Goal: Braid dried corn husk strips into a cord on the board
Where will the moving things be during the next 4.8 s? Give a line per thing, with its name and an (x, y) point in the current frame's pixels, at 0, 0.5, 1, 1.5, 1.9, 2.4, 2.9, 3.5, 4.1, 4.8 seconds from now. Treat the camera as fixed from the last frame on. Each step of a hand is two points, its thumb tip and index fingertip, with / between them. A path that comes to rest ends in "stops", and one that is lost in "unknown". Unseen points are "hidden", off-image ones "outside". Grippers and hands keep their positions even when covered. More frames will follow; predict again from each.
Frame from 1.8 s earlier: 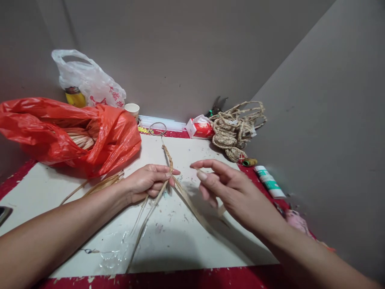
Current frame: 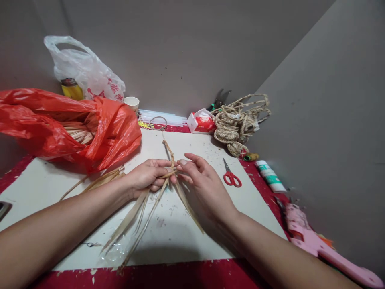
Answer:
left hand: (175, 173)/(182, 170) (171, 171)/(170, 165) (171, 165)/(169, 171) (170, 165)/(172, 167) (169, 168)/(173, 169) (167, 179)/(173, 171) (166, 166)/(168, 167) (171, 176)/(164, 182) (174, 176)/(169, 186) (177, 177)/(164, 184)
right hand: (182, 160)/(185, 155) (166, 165)/(172, 180) (169, 168)/(176, 178) (172, 171)/(172, 179) (168, 169)/(178, 181) (166, 172)/(177, 179) (166, 176)/(171, 181) (170, 178)/(173, 186) (170, 177)/(170, 190) (170, 187)/(170, 190)

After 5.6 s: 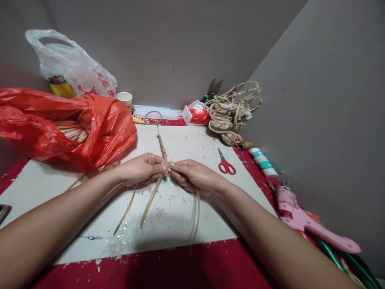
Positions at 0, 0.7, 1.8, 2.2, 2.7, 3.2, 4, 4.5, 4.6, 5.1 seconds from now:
left hand: (173, 169)/(169, 177) (170, 170)/(169, 176) (170, 166)/(165, 175) (170, 169)/(172, 176) (172, 164)/(167, 175) (171, 168)/(165, 178) (174, 170)/(170, 176) (178, 170)/(171, 178) (177, 170)/(173, 181) (173, 179)/(174, 186)
right hand: (166, 163)/(179, 178) (189, 147)/(184, 152) (179, 163)/(174, 159) (174, 167)/(176, 171) (177, 163)/(179, 175) (172, 170)/(181, 176) (169, 182)/(169, 187) (165, 167)/(174, 183) (166, 167)/(173, 185) (167, 170)/(172, 180)

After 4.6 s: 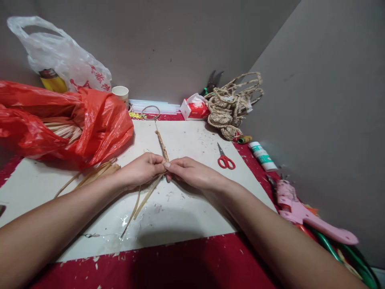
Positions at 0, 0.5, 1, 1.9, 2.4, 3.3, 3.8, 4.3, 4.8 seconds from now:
wide dried corn husk: (96, 175) (96, 175) (96, 175) (96, 175) (96, 175) (96, 175) (96, 175) (56, 210) outside
left hand: (174, 166)/(170, 177) (169, 175)/(171, 182) (173, 179)/(175, 181) (166, 164)/(167, 177) (167, 167)/(166, 175) (174, 168)/(167, 175) (148, 156)/(146, 162) (92, 172)/(89, 177) (67, 153)/(60, 148)
right hand: (162, 164)/(170, 181) (164, 166)/(169, 176) (163, 169)/(171, 176) (166, 169)/(169, 178) (175, 171)/(182, 181) (163, 164)/(172, 177) (162, 165)/(179, 175) (163, 168)/(178, 176) (164, 169)/(178, 177)

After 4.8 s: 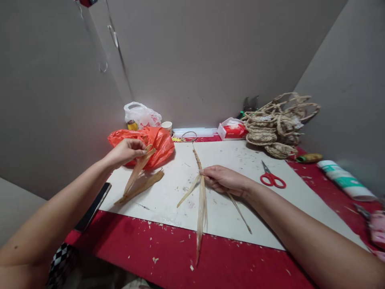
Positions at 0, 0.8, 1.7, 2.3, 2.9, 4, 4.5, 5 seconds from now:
wide dried corn husk: (137, 170) (141, 213) stops
thin corn husk strip: hidden (131, 184) (183, 185) (186, 190) (177, 192) (172, 197) (173, 198) hidden
left hand: (149, 154)/(146, 152) (142, 180)/(140, 180) (194, 176)/(190, 176) (203, 177)/(198, 170) (200, 176)/(197, 176) (202, 177)/(211, 178) (197, 172)/(194, 180) (195, 179)/(196, 180)

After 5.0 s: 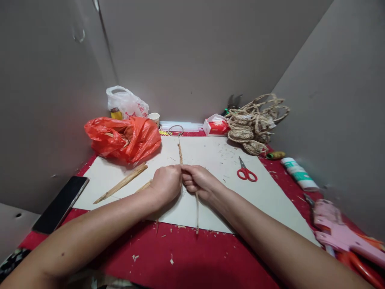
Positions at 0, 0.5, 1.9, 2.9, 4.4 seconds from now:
left hand: (178, 174)/(179, 174) (178, 176)/(181, 176) (183, 166)/(180, 173) stops
right hand: (177, 166)/(188, 173) (174, 171)/(182, 174) (178, 169)/(183, 175) (182, 173)/(189, 183) (175, 178)/(184, 188)

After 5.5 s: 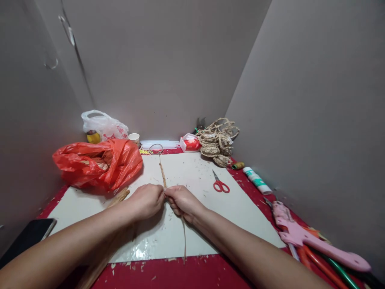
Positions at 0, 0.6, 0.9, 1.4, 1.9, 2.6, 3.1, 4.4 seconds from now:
braided corn husk cord: (165, 185) (163, 194) (160, 187) (161, 191) (164, 191) (156, 196) (161, 189) (165, 186)
left hand: (163, 194)/(161, 202) (159, 213)/(159, 217) (158, 188)/(160, 197) (165, 197)/(163, 205) (166, 195)/(161, 201) (165, 202)/(161, 202) (166, 202)/(165, 205) (168, 160)/(164, 164)
right hand: (164, 189)/(170, 198) (158, 199)/(166, 200) (160, 198)/(168, 200) (165, 201)/(166, 206) (165, 203)/(162, 214) (161, 226)/(168, 240) (158, 192)/(167, 206) (163, 188)/(165, 194)

